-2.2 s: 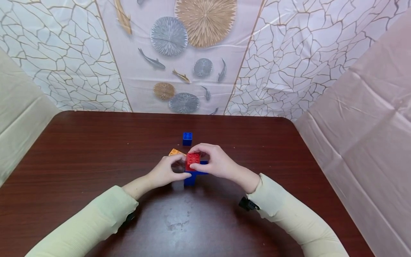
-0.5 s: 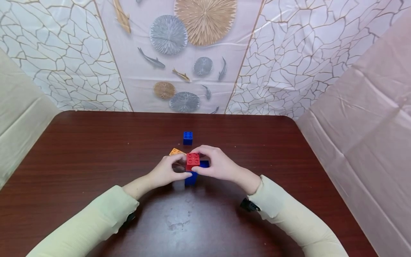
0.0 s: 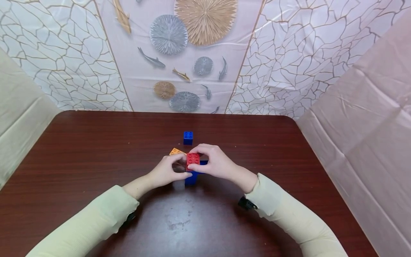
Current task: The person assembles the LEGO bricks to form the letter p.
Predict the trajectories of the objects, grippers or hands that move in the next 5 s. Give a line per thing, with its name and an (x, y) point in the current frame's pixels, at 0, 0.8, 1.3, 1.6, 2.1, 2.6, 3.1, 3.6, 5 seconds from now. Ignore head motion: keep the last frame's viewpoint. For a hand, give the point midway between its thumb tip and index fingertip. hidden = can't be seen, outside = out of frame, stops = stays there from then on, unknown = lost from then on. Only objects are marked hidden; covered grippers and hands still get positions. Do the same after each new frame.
blue square brick: (188, 138) (188, 138) (188, 138) (188, 138) (188, 138) (188, 138) (193, 138) (196, 139) (209, 148)
right hand: (193, 162) (194, 162) (206, 132) (201, 131) (194, 135) (193, 137) (198, 136) (199, 136) (212, 146)

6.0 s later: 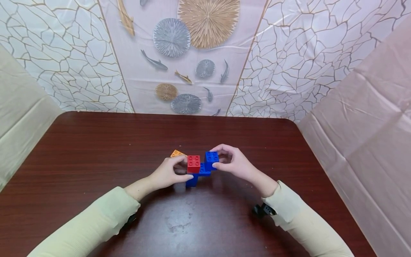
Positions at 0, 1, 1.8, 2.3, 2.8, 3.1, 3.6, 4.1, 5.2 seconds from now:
orange rectangular brick: (178, 153) (178, 153) (178, 153) (178, 153) (178, 153) (178, 153) (178, 153) (179, 155) (197, 147)
right hand: (215, 158) (214, 161) (214, 163) (213, 161) (217, 150) (215, 146) (195, 156) (191, 161) (205, 146)

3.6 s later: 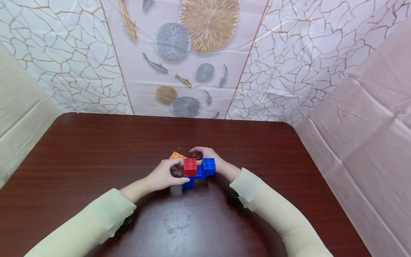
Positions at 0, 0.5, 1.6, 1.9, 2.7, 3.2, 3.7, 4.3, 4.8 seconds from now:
red square brick: (190, 166) (190, 166) (190, 166) (190, 166) (190, 160) (191, 158) (190, 158) (190, 158) (190, 161)
orange rectangular brick: (178, 156) (178, 156) (197, 148) (203, 142) (213, 136) (216, 133) (213, 130) (204, 141) (198, 149)
blue L-shaped brick stack: (190, 182) (190, 182) (191, 182) (191, 182) (190, 176) stops
left hand: (193, 174) (193, 174) (193, 175) (192, 175) (193, 169) (194, 164) stops
right hand: (194, 157) (190, 163) (204, 148) (211, 142) (221, 137) (224, 133) (222, 133) (212, 142) (207, 150)

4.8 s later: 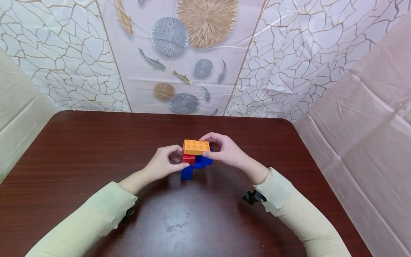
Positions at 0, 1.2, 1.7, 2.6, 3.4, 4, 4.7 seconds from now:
red square brick: (189, 159) (189, 161) (189, 161) (189, 162) (189, 162) (189, 162) (194, 142)
blue square brick: (208, 160) (207, 162) (207, 162) (208, 161) (208, 163) (209, 161) (211, 143)
orange rectangular brick: (196, 147) (196, 150) (195, 151) (196, 151) (195, 151) (196, 151) (201, 129)
blue L-shaped brick stack: (188, 171) (188, 172) (188, 172) (188, 172) (188, 173) (189, 172) (193, 160)
left hand: (192, 160) (192, 160) (191, 160) (192, 160) (192, 161) (191, 173) (195, 159)
right hand: (205, 147) (194, 150) (199, 149) (204, 150) (198, 151) (207, 151) (213, 129)

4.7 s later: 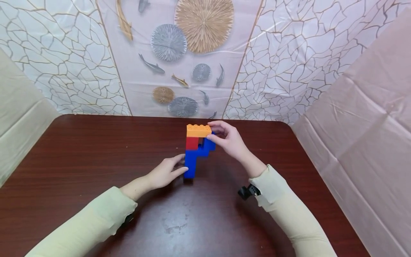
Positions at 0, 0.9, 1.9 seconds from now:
blue square brick: (209, 144) (206, 141) (201, 148)
orange rectangular brick: (199, 131) (196, 131) (192, 139)
left hand: (193, 161) (193, 165) (189, 169)
right hand: (211, 131) (209, 132) (204, 141)

